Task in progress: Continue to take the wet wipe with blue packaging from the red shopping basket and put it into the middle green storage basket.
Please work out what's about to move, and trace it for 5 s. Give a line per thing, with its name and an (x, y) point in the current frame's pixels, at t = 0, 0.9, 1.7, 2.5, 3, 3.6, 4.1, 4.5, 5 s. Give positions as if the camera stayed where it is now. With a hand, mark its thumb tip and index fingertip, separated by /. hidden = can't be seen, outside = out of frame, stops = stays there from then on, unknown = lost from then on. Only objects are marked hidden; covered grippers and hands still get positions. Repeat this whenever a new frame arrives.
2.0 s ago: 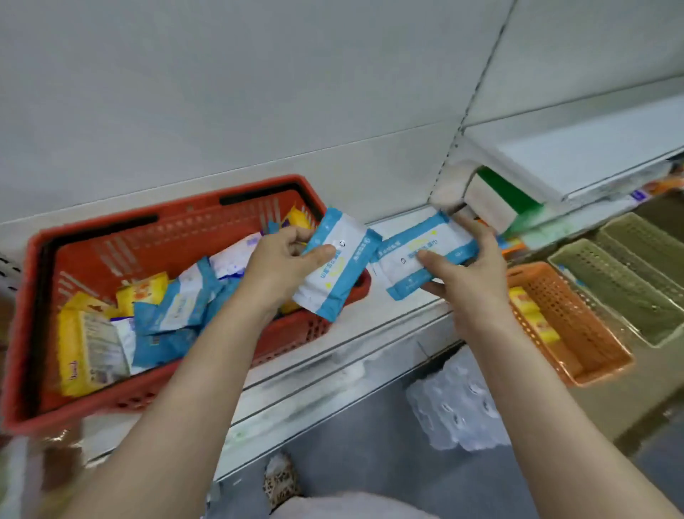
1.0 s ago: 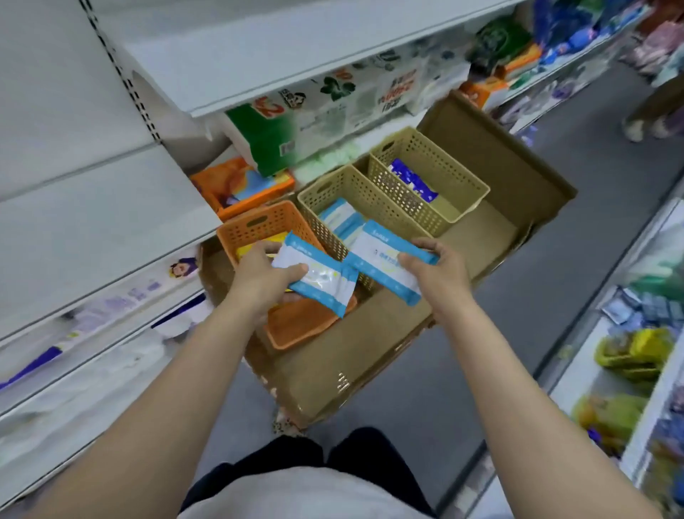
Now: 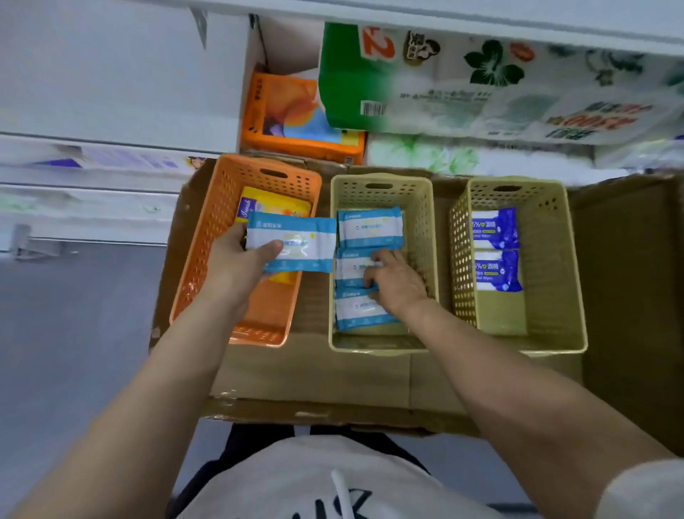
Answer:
light blue wet wipe pack: (291, 243) (380, 220) (366, 225) (366, 228) (374, 225) stops
left hand: (280, 239)/(270, 225) (347, 257)/(339, 230) (343, 255)/(332, 221) (346, 255)/(337, 225) (12, 269)/(21, 230) outside outside outside outside
right hand: (372, 291)/(367, 279) (383, 209)/(383, 199) (377, 218)/(377, 200) (375, 225)/(376, 204) (239, 220)/(253, 185) outside outside outside outside

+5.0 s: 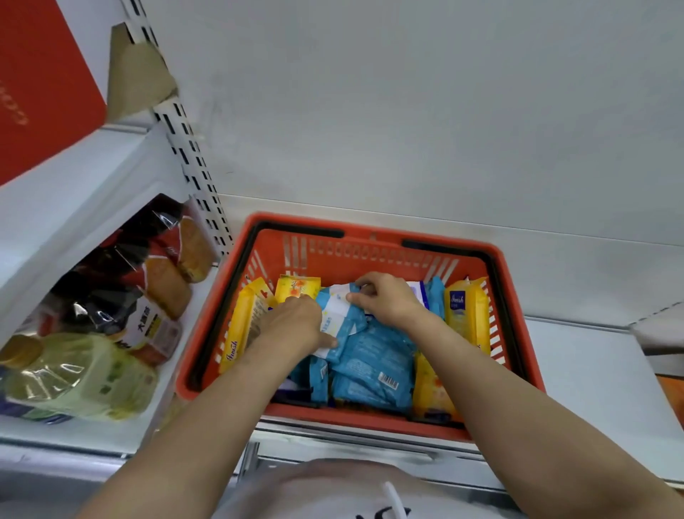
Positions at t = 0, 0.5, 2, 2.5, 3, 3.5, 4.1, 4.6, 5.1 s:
light blue wet wipe pack: (337, 319) (273, 262) outside outside outside outside outside outside outside
light blue wet wipe pack: hidden (336, 306) outside outside outside outside outside stops
left hand: (338, 340)/(306, 313) (274, 268)/(256, 258) outside outside outside outside outside outside outside
right hand: (347, 295)/(356, 285) (336, 309)/(355, 295) outside outside outside outside outside outside outside

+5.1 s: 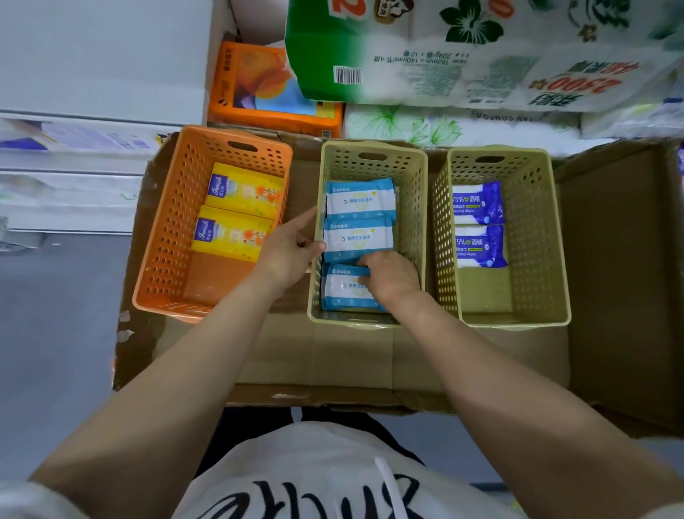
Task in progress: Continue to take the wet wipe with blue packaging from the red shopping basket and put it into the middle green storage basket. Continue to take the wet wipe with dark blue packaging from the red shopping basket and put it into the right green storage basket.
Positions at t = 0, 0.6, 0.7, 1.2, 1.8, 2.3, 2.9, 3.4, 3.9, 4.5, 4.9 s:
left hand: (322, 244)/(315, 203) (324, 246)/(314, 205) (324, 246)/(314, 205) (323, 248)/(313, 207) (301, 251)/(294, 225) outside outside outside outside outside outside
right hand: (360, 273)/(358, 260) (358, 278)/(357, 263) (358, 278)/(358, 265) (360, 278)/(358, 237) (355, 264)/(365, 241) (63, 263)/(69, 197) outside outside outside outside outside

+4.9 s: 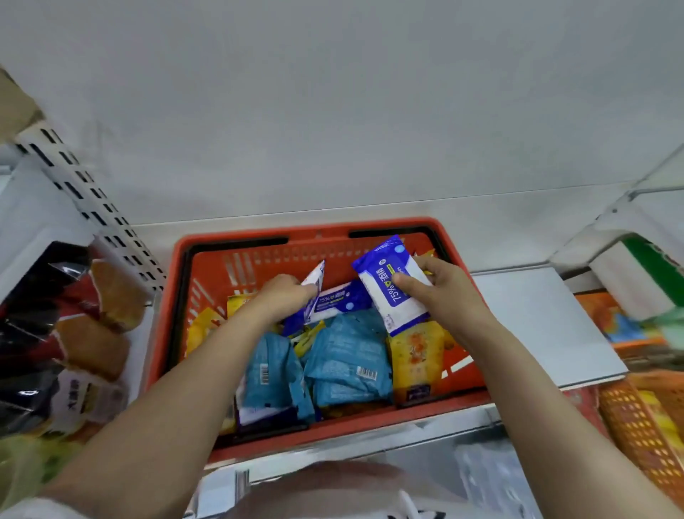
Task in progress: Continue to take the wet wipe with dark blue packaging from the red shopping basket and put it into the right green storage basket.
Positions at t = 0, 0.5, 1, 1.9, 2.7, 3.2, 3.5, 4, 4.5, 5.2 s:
dark blue alcohol wipe pack: (393, 285) (466, 296) outside outside outside outside stops
dark blue alcohol wipe pack: (307, 299) (363, 293) (645, 461) outside outside outside outside outside outside outside
left hand: (315, 293)/(307, 302) (369, 298)/(371, 290) (658, 444)/(635, 444) outside outside outside outside outside outside outside
right hand: (391, 274)/(399, 270) (443, 302)/(469, 283) outside outside outside outside outside outside outside outside

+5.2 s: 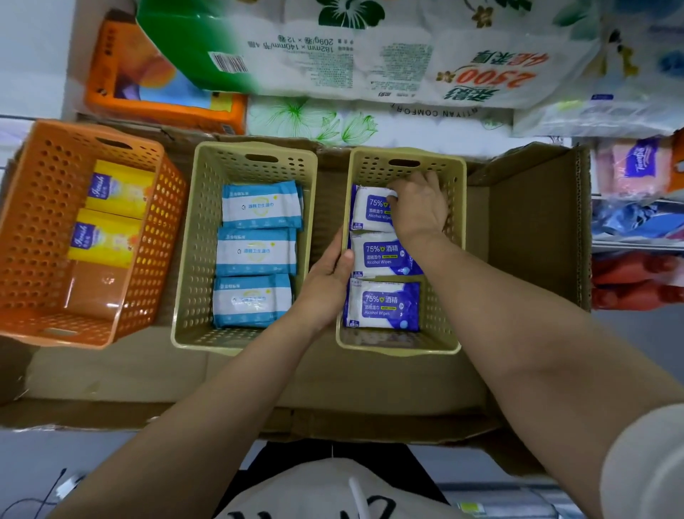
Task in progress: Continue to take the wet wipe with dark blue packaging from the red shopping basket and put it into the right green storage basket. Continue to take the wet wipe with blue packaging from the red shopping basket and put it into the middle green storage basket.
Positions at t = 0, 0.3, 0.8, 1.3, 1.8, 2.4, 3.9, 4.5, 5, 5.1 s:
left hand: (350, 250)/(347, 228) (350, 250)/(347, 226) (185, 385)/(157, 344) outside unknown
right hand: (397, 191)/(392, 184) (399, 198)/(408, 180) (400, 246)/(402, 211) outside outside outside outside outside outside outside

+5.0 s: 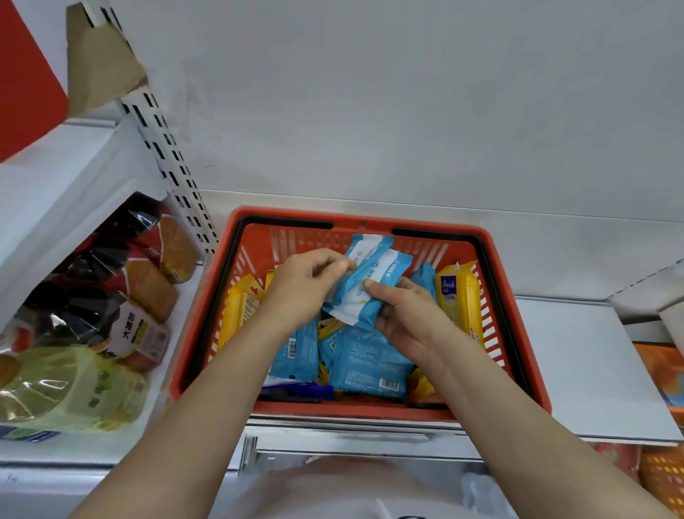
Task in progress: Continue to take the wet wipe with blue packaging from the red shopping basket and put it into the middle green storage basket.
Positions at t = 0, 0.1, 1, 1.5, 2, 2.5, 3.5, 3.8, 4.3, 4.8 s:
light blue wet wipe pack: (372, 287) (373, 291) outside outside outside outside outside outside stops
light blue wet wipe pack: (358, 262) (353, 271) (675, 499) outside outside outside outside outside outside outside
left hand: (346, 262)/(356, 267) (350, 270)/(346, 257) (582, 440)/(590, 415) outside outside outside outside outside outside outside
right hand: (360, 284)/(362, 276) (362, 289)/(360, 280) outside outside outside outside outside outside outside outside

